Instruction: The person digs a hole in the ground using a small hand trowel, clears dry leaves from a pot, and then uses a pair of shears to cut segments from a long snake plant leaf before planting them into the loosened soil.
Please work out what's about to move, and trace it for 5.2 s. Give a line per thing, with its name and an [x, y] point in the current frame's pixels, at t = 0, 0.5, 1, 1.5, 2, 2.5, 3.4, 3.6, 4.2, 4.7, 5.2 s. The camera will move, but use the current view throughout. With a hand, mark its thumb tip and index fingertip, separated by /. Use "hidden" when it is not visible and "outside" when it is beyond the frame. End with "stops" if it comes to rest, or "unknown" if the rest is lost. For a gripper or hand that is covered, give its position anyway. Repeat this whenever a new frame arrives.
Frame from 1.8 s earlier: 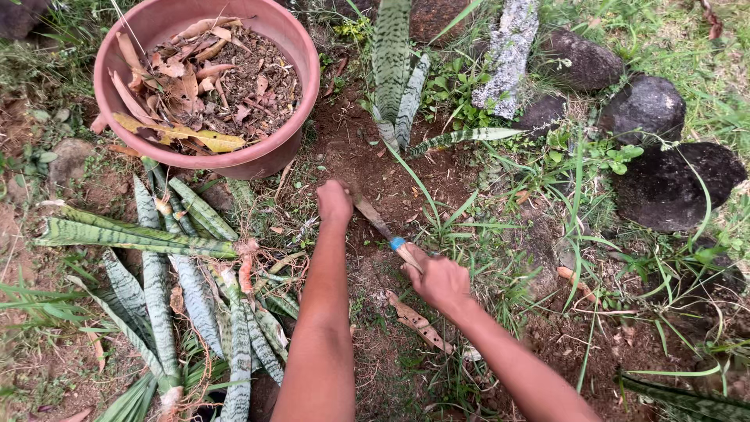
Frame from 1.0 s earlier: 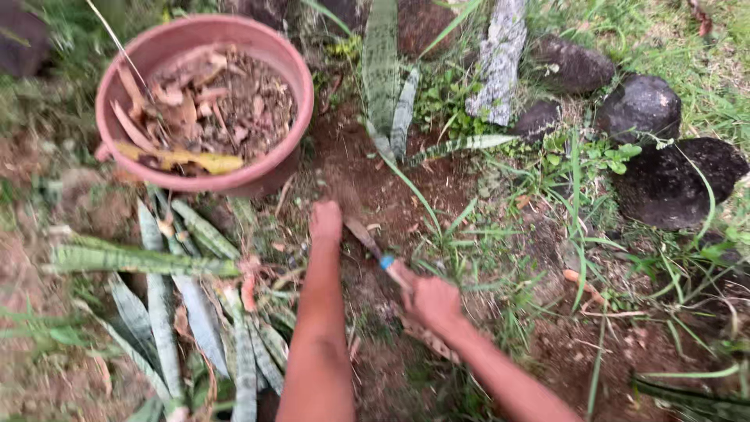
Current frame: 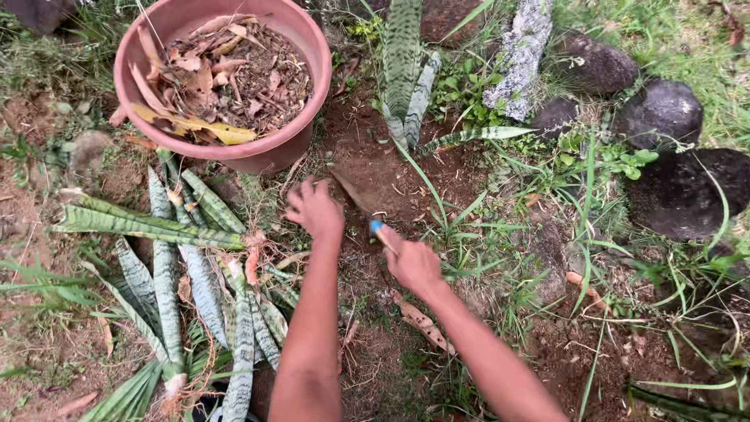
wooden-handled digging blade with blue band: [373, 223] [383, 225] [455, 221] [404, 228] [386, 244] [407, 240] [533, 240] [545, 227] [462, 254] [411, 236] [532, 221]
left hand: [327, 202]/[329, 186] [352, 220]/[339, 191] [367, 226]/[378, 213] [352, 218]/[346, 218] [336, 215]/[343, 207] [365, 210]/[368, 201] [458, 159]/[448, 149] [442, 153]/[423, 131] [392, 235]/[388, 199] [367, 211]/[358, 184] [415, 186]/[400, 165]
right hand: [391, 248]/[390, 224] [402, 249]/[401, 227] [480, 249]/[475, 229] [431, 253]/[416, 235] [407, 278]/[407, 275] [428, 272]/[431, 269] [561, 267]/[558, 249] [570, 261]/[570, 238] [481, 278]/[475, 260] [428, 266]/[437, 257] [565, 257]/[563, 235]

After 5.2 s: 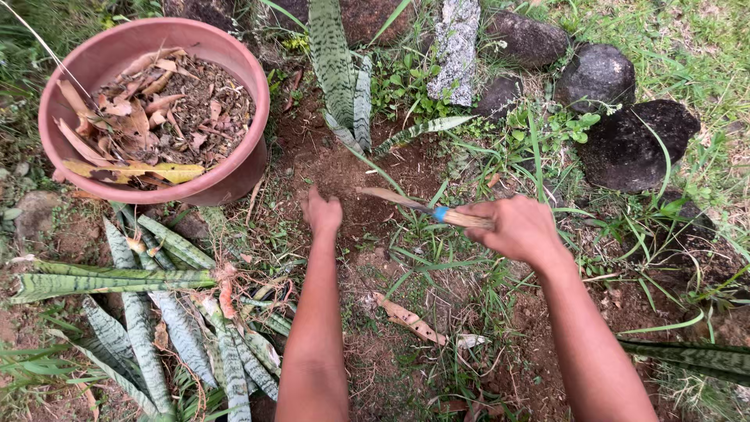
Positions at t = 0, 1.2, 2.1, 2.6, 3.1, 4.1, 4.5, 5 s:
wooden-handled digging blade with blue band: [436, 212] [449, 225] [419, 211] [376, 222] [364, 251] [420, 224] [450, 194] [483, 188]
left hand: [335, 204]/[317, 186] [372, 193]/[364, 170] [347, 221]/[345, 213] [285, 239]/[284, 226] [292, 233]/[293, 220] [329, 202]/[319, 188] [356, 159]/[358, 151] [380, 142]/[378, 143]
right hand: [469, 238]/[465, 218] [484, 243]/[478, 231] [443, 232]/[456, 231] [399, 238]/[395, 223] [390, 261]/[387, 244] [445, 238]/[445, 226] [477, 212]/[477, 195] [507, 207]/[511, 190]

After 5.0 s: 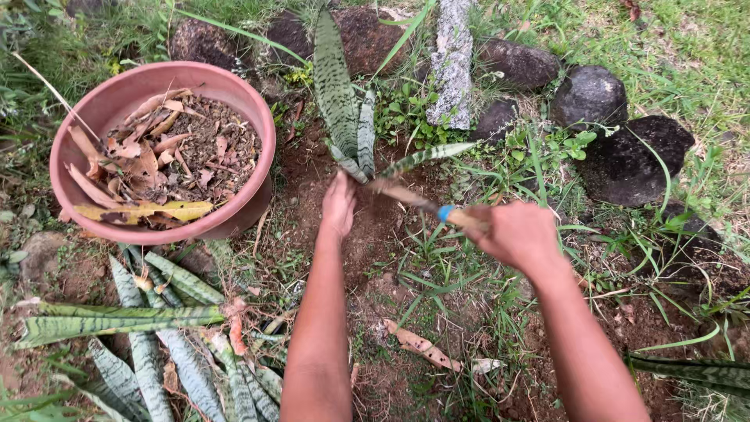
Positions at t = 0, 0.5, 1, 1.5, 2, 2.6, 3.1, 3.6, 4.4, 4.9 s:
wooden-handled digging blade with blue band: [441, 212] [421, 212] [410, 207] [403, 208] [390, 241] [225, 275] [203, 200] hidden hidden outside
terracotta-colored pot with soil and dry leaves: [163, 154] [163, 154] [163, 154] [163, 154] [163, 154] [163, 154] outside outside outside outside
left hand: [342, 170]/[342, 169] [324, 189]/[331, 190] [322, 202]/[322, 206] [318, 217]/[318, 217] [316, 242]/[294, 231] [172, 266]/[137, 260] [74, 268]/[13, 276] [49, 284]/outside [26, 285]/outside outside
right hand: [465, 231]/[469, 212] [444, 223]/[451, 222] [429, 231]/[419, 220] [411, 211]/[411, 205] [394, 245]/[396, 239] [245, 282]/[233, 270] [216, 210]/[230, 201] [194, 158]/[213, 164] [156, 127]/[163, 139] outside

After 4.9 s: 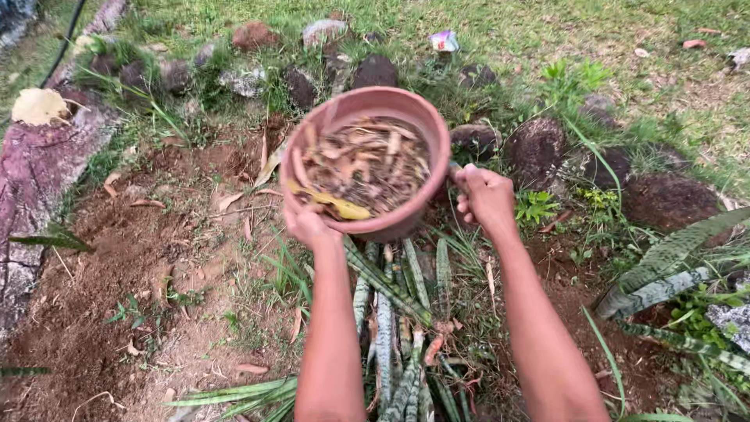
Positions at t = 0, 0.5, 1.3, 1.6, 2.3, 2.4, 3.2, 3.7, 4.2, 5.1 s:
wooden-handled digging blade with blue band: [454, 169] [432, 194] [430, 258] [478, 232] [451, 227] [466, 213] [484, 205] [433, 233] [447, 223] [425, 234]
terracotta-colored pot with soil and dry leaves: [367, 163] [244, 191] [309, 177] stops
left hand: [318, 204]/[287, 181] [249, 225]/[202, 235] [408, 263]/[409, 244] [399, 266]/[393, 253] [413, 278]/[392, 247] [413, 279]/[392, 248] [397, 268]/[387, 245] [390, 260]/[384, 244] [392, 261]/[383, 239] [404, 261]/[374, 234]
right hand: [470, 168]/[457, 178] [445, 207]/[438, 204] [447, 276]/[446, 268] [482, 239]/[486, 239] [461, 236]/[460, 234] [473, 218]/[473, 215] [514, 207]/[507, 204] [446, 246]/[439, 237] [464, 231]/[462, 241] [432, 237]/[432, 240]

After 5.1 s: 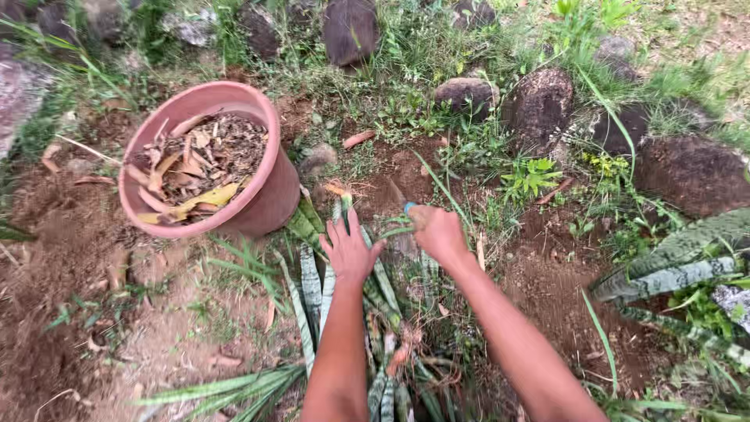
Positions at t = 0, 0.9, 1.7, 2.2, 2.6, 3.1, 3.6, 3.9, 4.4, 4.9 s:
wooden-handled digging blade with blue band: [408, 206] [394, 235] [362, 239] [351, 161] [318, 139] [300, 119] [307, 120] [323, 144] [327, 181] [327, 181]
terracotta-colored pot with soil and dry leaves: [207, 161] [207, 161] [210, 152] [147, 173] [203, 131] [158, 134] [150, 140] stops
long green snake plant cutting with orange rhizome: [321, 243] [321, 243] [349, 245] [345, 175] [322, 155] [307, 138] [297, 155] [272, 125] [296, 159] [296, 159]
left hand: [382, 235]/[349, 202] [262, 208]/[268, 213] [226, 208]/[198, 209] [188, 220]/[152, 240] [223, 196]/[176, 199] [205, 189]/[172, 202] [315, 190]/[305, 179] [312, 198]/[276, 164] [415, 236]/[408, 213] [402, 219]/[401, 210]
right hand: [415, 212]/[415, 213] [393, 272]/[397, 267] [383, 284]/[392, 266] [364, 217]/[379, 202] [333, 200]/[349, 186] [315, 182]/[334, 170] [320, 173]/[328, 164] [337, 186]/[346, 167] [426, 282]/[417, 253] [427, 236]/[424, 213]

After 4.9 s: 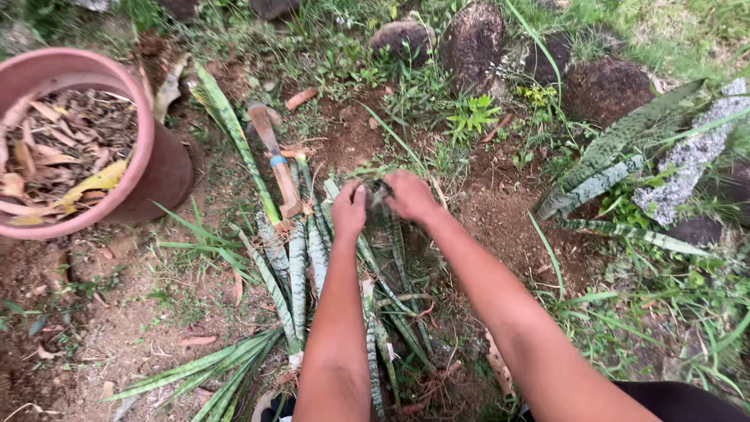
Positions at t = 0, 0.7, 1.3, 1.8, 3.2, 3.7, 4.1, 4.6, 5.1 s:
long green snake plant cutting with orange rhizome: [240, 143] [240, 143] [240, 143] [240, 143] [181, 62] [105, 52] [71, 115] [88, 101] [103, 106]
black-handled shears: [375, 190] [351, 165] [339, 193] [330, 164] [330, 139] [335, 171] [340, 179] [330, 171] [330, 182]
left hand: [361, 189]/[359, 181] [349, 183]/[337, 159] [327, 184]/[320, 159] [273, 192]/[237, 191] [256, 144]/[233, 115] [227, 118]/[171, 103] [220, 122]/[159, 127] [247, 123]/[180, 130] [263, 139]/[203, 135]
right hand: [388, 202]/[382, 179] [407, 161]/[403, 123] [350, 203]/[356, 184] [322, 188]/[351, 184] [340, 165]/[353, 150] [338, 187]/[358, 189] [331, 203]/[350, 197] [316, 202]/[345, 185] [342, 200]/[357, 203]

